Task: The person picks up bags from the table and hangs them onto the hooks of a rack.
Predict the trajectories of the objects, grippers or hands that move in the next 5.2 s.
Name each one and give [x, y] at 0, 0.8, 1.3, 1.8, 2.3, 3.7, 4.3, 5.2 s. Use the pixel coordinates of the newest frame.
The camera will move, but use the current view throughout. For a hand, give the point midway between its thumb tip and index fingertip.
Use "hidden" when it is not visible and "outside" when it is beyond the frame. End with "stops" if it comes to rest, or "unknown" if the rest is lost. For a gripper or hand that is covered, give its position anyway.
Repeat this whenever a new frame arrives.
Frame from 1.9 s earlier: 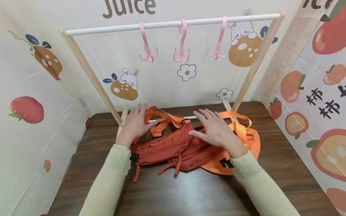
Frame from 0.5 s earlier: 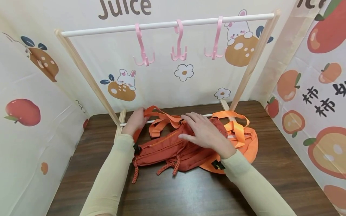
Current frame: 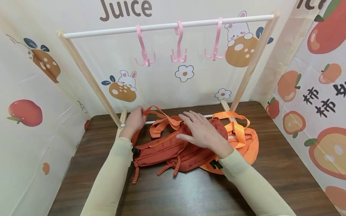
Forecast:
rust-red waist bag: [161, 149] [160, 150] [160, 151] [159, 152] [159, 152] [161, 151] [160, 140] [152, 130]
left hand: [143, 114] [140, 110] [141, 106] [141, 105] [137, 101] [128, 96] [133, 86] [122, 61]
right hand: [178, 125] [170, 118] [162, 114] [157, 112] [165, 109] [163, 92] [161, 83] [156, 64]

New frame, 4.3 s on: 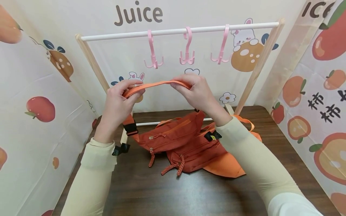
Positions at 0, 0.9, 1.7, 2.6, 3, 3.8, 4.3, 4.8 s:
rust-red waist bag: [170, 134] [165, 124] [165, 117] [168, 118] [165, 118] [163, 119] [160, 118] [157, 118]
left hand: [143, 86] [134, 63] [135, 49] [139, 55] [139, 59] [133, 77] [129, 90] [129, 94]
right hand: [170, 84] [165, 66] [165, 58] [166, 64] [166, 65] [173, 85] [170, 90] [166, 89]

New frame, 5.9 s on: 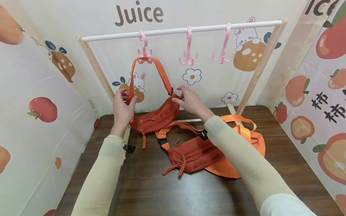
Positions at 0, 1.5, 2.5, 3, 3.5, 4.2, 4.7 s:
left hand: [130, 92] [141, 99] [165, 115] [169, 125] [170, 128] [171, 128] [174, 125]
right hand: [174, 93] [184, 111] [185, 123] [187, 129] [189, 131] [192, 123] [189, 118]

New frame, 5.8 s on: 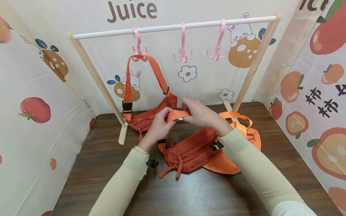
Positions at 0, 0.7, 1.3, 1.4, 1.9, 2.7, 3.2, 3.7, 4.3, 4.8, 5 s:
rust-red waist bag: [192, 150] [194, 150] [195, 150] [195, 150] [191, 149] [183, 139] [182, 127] [184, 118] [186, 112] [188, 109] [189, 109]
left hand: [177, 116] [170, 113] [165, 112] [164, 112] [165, 108] [163, 96] [162, 83] [161, 64] [161, 51] [161, 44] [162, 43]
right hand: [182, 113] [191, 114] [198, 109] [197, 109] [194, 103] [194, 94] [196, 82] [196, 66] [196, 54] [196, 50] [196, 50]

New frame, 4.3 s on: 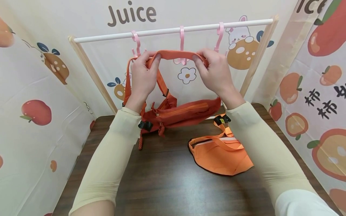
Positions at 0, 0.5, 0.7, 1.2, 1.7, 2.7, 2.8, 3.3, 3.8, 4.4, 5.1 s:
left hand: [160, 53] [160, 47] [161, 45] [164, 49] [165, 58] [166, 77] [165, 79] [162, 86] [163, 91] [165, 95] [164, 98]
right hand: [195, 56] [195, 52] [195, 52] [196, 55] [196, 60] [192, 67] [192, 69] [194, 77] [195, 79] [199, 79] [204, 80]

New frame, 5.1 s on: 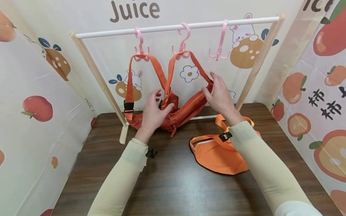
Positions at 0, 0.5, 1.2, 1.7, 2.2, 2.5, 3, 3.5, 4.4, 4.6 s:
left hand: [166, 96] [164, 97] [163, 100] [172, 108] [191, 123] [198, 129] [203, 135] [204, 137] [199, 127] [198, 127]
right hand: [207, 79] [209, 83] [211, 94] [212, 104] [213, 115] [215, 121] [215, 127] [216, 129] [210, 131] [210, 130]

